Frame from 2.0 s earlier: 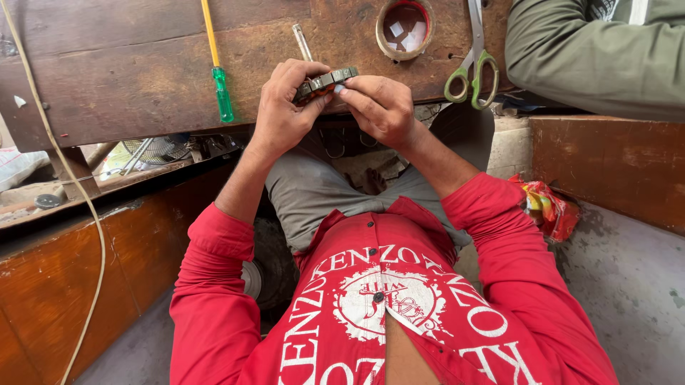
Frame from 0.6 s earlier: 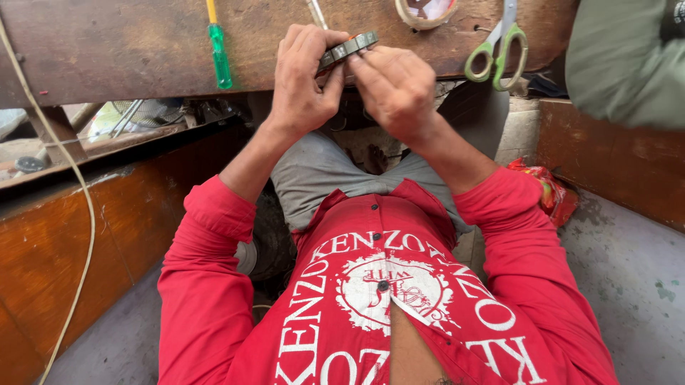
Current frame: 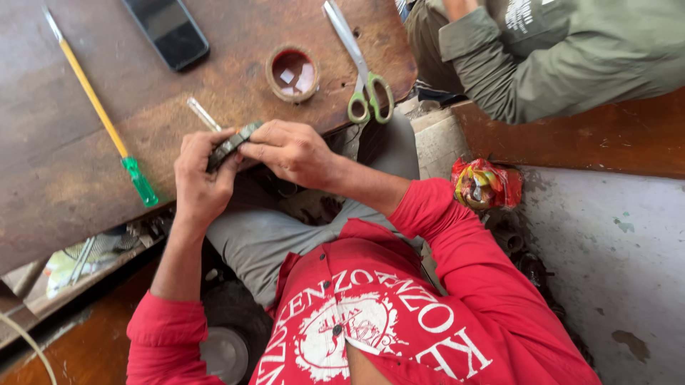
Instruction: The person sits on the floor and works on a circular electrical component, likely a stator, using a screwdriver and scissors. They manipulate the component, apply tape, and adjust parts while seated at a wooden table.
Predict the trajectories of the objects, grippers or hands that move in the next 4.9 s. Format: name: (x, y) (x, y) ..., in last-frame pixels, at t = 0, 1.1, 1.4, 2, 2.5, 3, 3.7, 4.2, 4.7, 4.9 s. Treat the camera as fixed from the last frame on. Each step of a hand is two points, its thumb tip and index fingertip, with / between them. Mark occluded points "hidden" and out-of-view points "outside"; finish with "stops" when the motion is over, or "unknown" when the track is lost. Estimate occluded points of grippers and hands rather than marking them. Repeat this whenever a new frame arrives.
round motor stator with copper windings and shaft: (233, 144) (244, 159) (245, 165) (248, 158) (250, 160) (241, 146) (233, 123) (224, 127) (220, 125) (219, 128)
left hand: (238, 152)/(229, 131) (249, 171)/(231, 150) (252, 175)/(232, 159) (259, 169)/(238, 153) (265, 173)/(239, 158) (253, 160)/(231, 136) (244, 138)/(232, 117) (237, 131)/(221, 112) (229, 120)/(216, 105) (215, 114)/(200, 99)
right hand: (261, 154)/(243, 145) (260, 169)/(245, 138) (260, 172)/(247, 143) (259, 167)/(249, 142) (259, 163)/(251, 143) (259, 142)/(260, 123) (250, 126)/(251, 116) (243, 128)/(244, 119) (230, 112)/(229, 102) (231, 115)/(234, 109)

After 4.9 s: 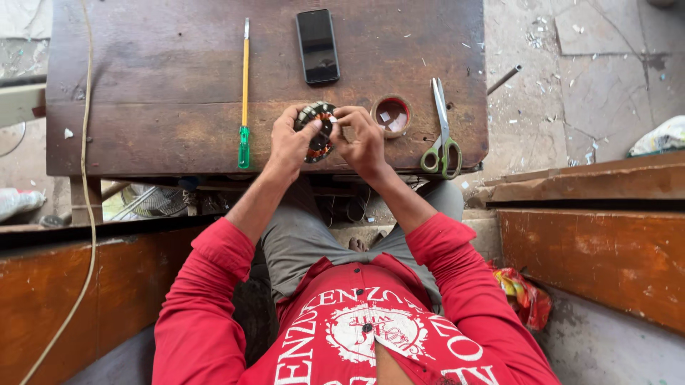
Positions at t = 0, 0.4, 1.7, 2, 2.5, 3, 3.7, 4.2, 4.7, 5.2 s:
round motor stator with copper windings and shaft: (316, 130) (321, 130) (320, 125) (319, 124) (318, 123) (316, 127) (337, 132) (336, 143) (330, 148) (330, 145)
small white insulation piece: (333, 120) (328, 116) (332, 120) (329, 116) (334, 115) (339, 114) (349, 146) (350, 156) (350, 153) (348, 147)
left hand: (319, 119)/(314, 105) (327, 119)/(325, 118) (329, 124)/(327, 123) (329, 124)/(327, 118) (325, 120)/(323, 117) (314, 117)/(295, 98) (331, 144)/(330, 125) (340, 151)/(340, 130) (339, 154)/(334, 152) (338, 151)/(337, 144)
right hand: (334, 123)/(339, 119) (333, 127)/(335, 113) (338, 122)/(333, 119) (335, 118)/(331, 111) (332, 122)/(329, 109) (339, 117)/(340, 111) (357, 148)/(357, 145) (353, 155)/(355, 153) stops

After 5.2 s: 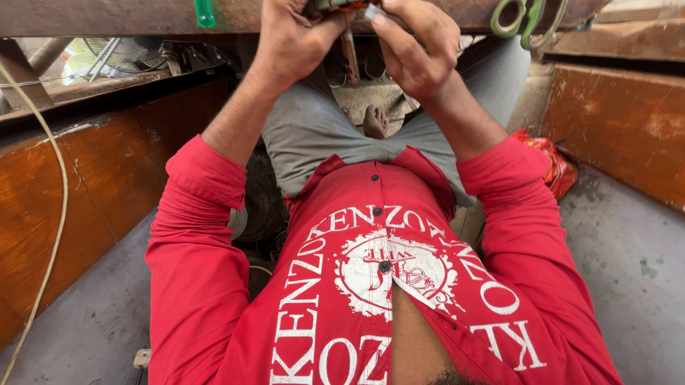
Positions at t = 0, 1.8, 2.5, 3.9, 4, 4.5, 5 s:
round motor stator with copper windings and shaft: (340, 4) (338, 8) (346, 5) (350, 20) (358, 32) (353, 30) outside
right hand: (375, 23)/(378, 19) (376, 28)/(369, 14) (370, 22)/(362, 7) (375, 29)/outside (370, 42)/outside (369, 28)/(374, 5) (379, 4)/outside

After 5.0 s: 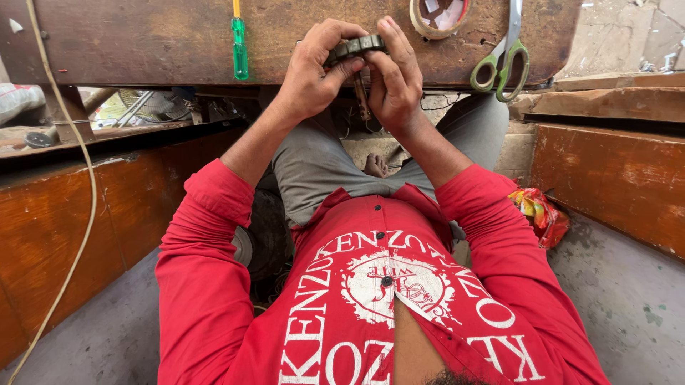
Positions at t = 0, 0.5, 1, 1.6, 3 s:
round motor stator with copper windings and shaft: (353, 48) (362, 72) (365, 62) stops
left hand: (360, 64)/(361, 39) (363, 86)/(361, 61) (369, 73)/(363, 49) (352, 79)/(354, 46) (362, 77)/(357, 51)
right hand: (375, 59)/(375, 54) (370, 77)/(366, 49) (379, 71)/(372, 45) (377, 76)/(369, 46) (417, 44)/(417, 41)

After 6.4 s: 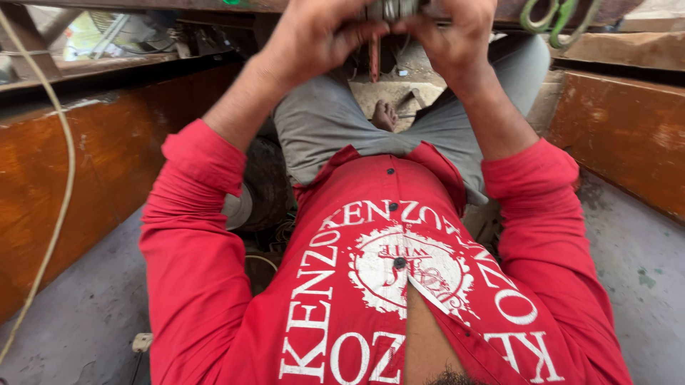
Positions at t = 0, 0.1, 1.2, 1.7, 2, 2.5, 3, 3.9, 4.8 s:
round motor stator with copper windings and shaft: (390, 7) (383, 24) (380, 39) outside outside (390, 20) (394, 11) outside outside
right hand: (398, 19)/(416, 2) (392, 35)/(406, 2) (396, 35)/(400, 13) outside outside (393, 27)/(404, 0) (399, 20)/outside (390, 2)/outside outside

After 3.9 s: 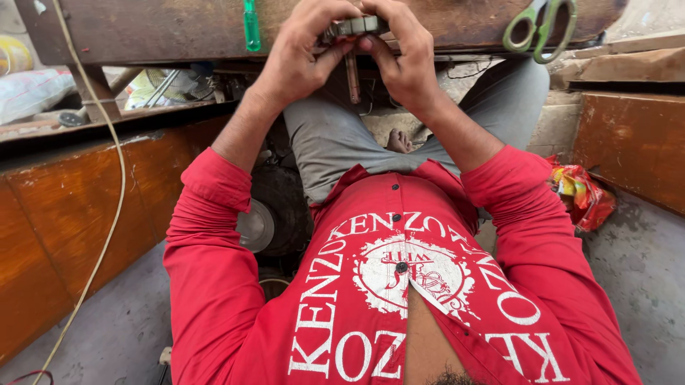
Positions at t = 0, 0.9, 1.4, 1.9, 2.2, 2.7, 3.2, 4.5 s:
round motor stator with copper windings and shaft: (353, 27) (335, 15) (327, 14) (320, 13) (313, 22) (317, 7) (318, 3) (322, 9)
left hand: (346, 43)/(349, 12) (331, 2)/outside (293, 20)/outside (330, 51)/outside (332, 57)/outside (332, 52)/outside (326, 50)/outside (334, 62)/outside
right hand: (364, 35)/(368, 4) (386, 26)/outside unknown

